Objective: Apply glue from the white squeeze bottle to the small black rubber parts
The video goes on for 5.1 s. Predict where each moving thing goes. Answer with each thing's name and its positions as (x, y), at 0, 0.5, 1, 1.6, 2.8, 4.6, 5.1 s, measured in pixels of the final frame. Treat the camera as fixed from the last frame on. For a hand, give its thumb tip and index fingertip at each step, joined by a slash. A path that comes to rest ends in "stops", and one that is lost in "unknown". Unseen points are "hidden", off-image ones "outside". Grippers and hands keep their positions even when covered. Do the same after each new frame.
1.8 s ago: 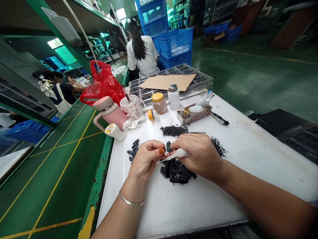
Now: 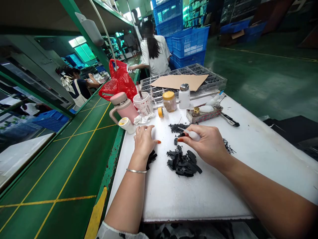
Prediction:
left hand: (159, 141)/(154, 126) (162, 131)/(166, 131) (178, 142)/(177, 140) (177, 142)/(178, 141) (173, 138)/(174, 132) unknown
right hand: (179, 138)/(185, 139) (178, 141)/(182, 140) (178, 140)/(184, 142) (177, 143)/(182, 144) (180, 136)/(192, 143) unknown

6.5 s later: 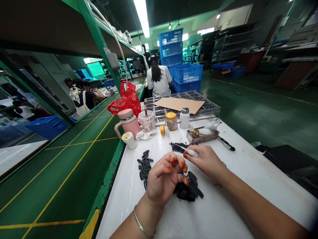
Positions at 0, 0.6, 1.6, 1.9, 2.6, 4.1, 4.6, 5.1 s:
white squeeze glue bottle: (192, 153) (195, 159) (194, 165) (194, 165) (198, 154) (210, 157) (214, 155) (218, 153)
left hand: (173, 170)/(174, 165) (176, 175)/(179, 165) (183, 187)/(185, 174) (184, 186)/(187, 172) (187, 175)/(180, 173) (148, 151)/(148, 150) (146, 150)/(147, 148) (159, 148)/(157, 146)
right hand: (186, 154)/(186, 157) (183, 163)/(178, 156) (183, 175)/(181, 171) (183, 174)/(182, 171) (185, 156)/(186, 159) (215, 164)/(214, 165) (216, 162)/(215, 164) (219, 160)/(218, 162)

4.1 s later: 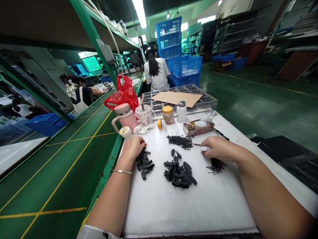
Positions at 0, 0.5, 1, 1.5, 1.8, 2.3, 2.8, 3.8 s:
white squeeze glue bottle: (204, 148) (208, 146) (211, 144) (207, 141) (206, 137) (196, 151) (190, 156) (190, 146)
small black rubber part: hidden hidden (155, 140) (170, 151) (171, 151) (172, 153) (173, 155) (175, 154)
left hand: (145, 144)/(145, 143) (143, 143)/(145, 141) (155, 140)/(152, 138) (171, 148)/(173, 145) (172, 150)/(173, 147) (176, 156)/(173, 152) (178, 157)/(174, 152) (178, 160)/(172, 156)
right hand: (208, 154)/(208, 155) (210, 152)/(208, 155) (213, 150)/(212, 152) (202, 146)/(198, 147) (196, 142)/(194, 144) (183, 154)/(184, 157) (185, 155)/(182, 157) (177, 152)/(180, 154)

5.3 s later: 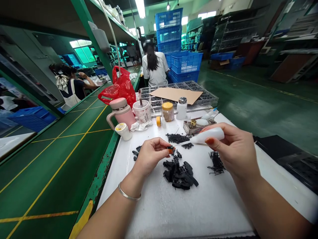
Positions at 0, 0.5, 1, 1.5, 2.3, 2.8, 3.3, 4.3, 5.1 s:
white squeeze glue bottle: (209, 135) (203, 138) (203, 138) (204, 138) (213, 128) (188, 147) (196, 145) (213, 132) (202, 142)
small black rubber part: (171, 148) (172, 149) (172, 150) (171, 149) (171, 149) (175, 149) (181, 149) (195, 134) (185, 146)
left hand: (173, 152)/(171, 148) (175, 153)/(173, 150) (174, 154)/(173, 150) (174, 153)/(173, 150) (175, 153)/(174, 150) (177, 152)/(170, 138) (178, 151)/(169, 133) (169, 142)/(171, 146) (171, 141)/(169, 142)
right hand: (202, 137)/(204, 134) (197, 138)/(198, 138) (198, 138)/(199, 138) (198, 138)/(199, 138) (216, 124)/(212, 129) (176, 153)/(177, 148) (182, 147)/(186, 152) (199, 130)/(198, 139) (187, 142)/(191, 150)

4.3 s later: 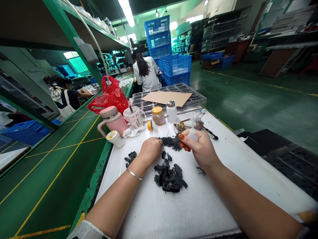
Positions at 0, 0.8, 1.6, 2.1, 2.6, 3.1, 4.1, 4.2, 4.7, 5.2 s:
white squeeze glue bottle: (192, 135) (184, 145) (177, 154) (176, 155) (177, 150) (174, 152) (175, 151) (175, 150) (173, 155) (173, 155)
small black rubber part: (177, 138) (168, 150) (162, 158) (162, 158) (163, 158) (163, 163) (162, 160) (162, 160) (160, 163) (160, 166)
left hand: (159, 146)/(162, 150) (159, 145)/(157, 147) (157, 156)/(156, 158) (159, 156)/(160, 157) (160, 156)/(160, 157) (161, 161)/(166, 161) (158, 152)/(156, 155) (159, 152)/(156, 155) (162, 153)/(163, 153) (163, 155)/(165, 156)
right hand: (179, 134)/(181, 142) (169, 146)/(175, 154) (163, 158)/(171, 163) (162, 160)/(171, 164) (163, 157)/(170, 161) (162, 158)/(168, 164) (162, 157)/(167, 161) (162, 156)/(167, 160) (159, 163)/(165, 166) (159, 164)/(165, 167)

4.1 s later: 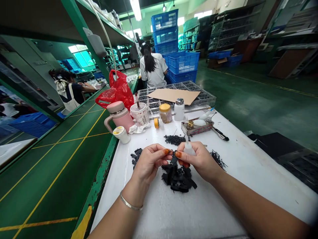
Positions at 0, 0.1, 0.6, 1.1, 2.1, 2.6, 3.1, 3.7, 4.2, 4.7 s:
white squeeze glue bottle: (189, 149) (189, 149) (186, 154) (187, 154) (190, 149) (190, 155) (190, 154) (190, 155) stops
small black rubber part: (174, 159) (174, 158) (172, 162) (172, 165) (175, 158) (174, 165) (176, 166) stops
left hand: (170, 150)/(167, 153) (170, 150)/(167, 152) (173, 151)/(174, 151) (175, 153)/(176, 155) (167, 151)/(165, 150) (169, 154)/(169, 155) (170, 156)/(170, 158) (171, 157)/(172, 159) stops
right hand: (175, 155)/(179, 159) (175, 155)/(180, 159) (172, 162)/(177, 165) (172, 163)/(178, 166) (176, 156)/(181, 160) (173, 164)/(182, 166) (174, 163)/(181, 166) (175, 165)/(182, 169) (175, 165)/(182, 169) (174, 165)/(185, 169)

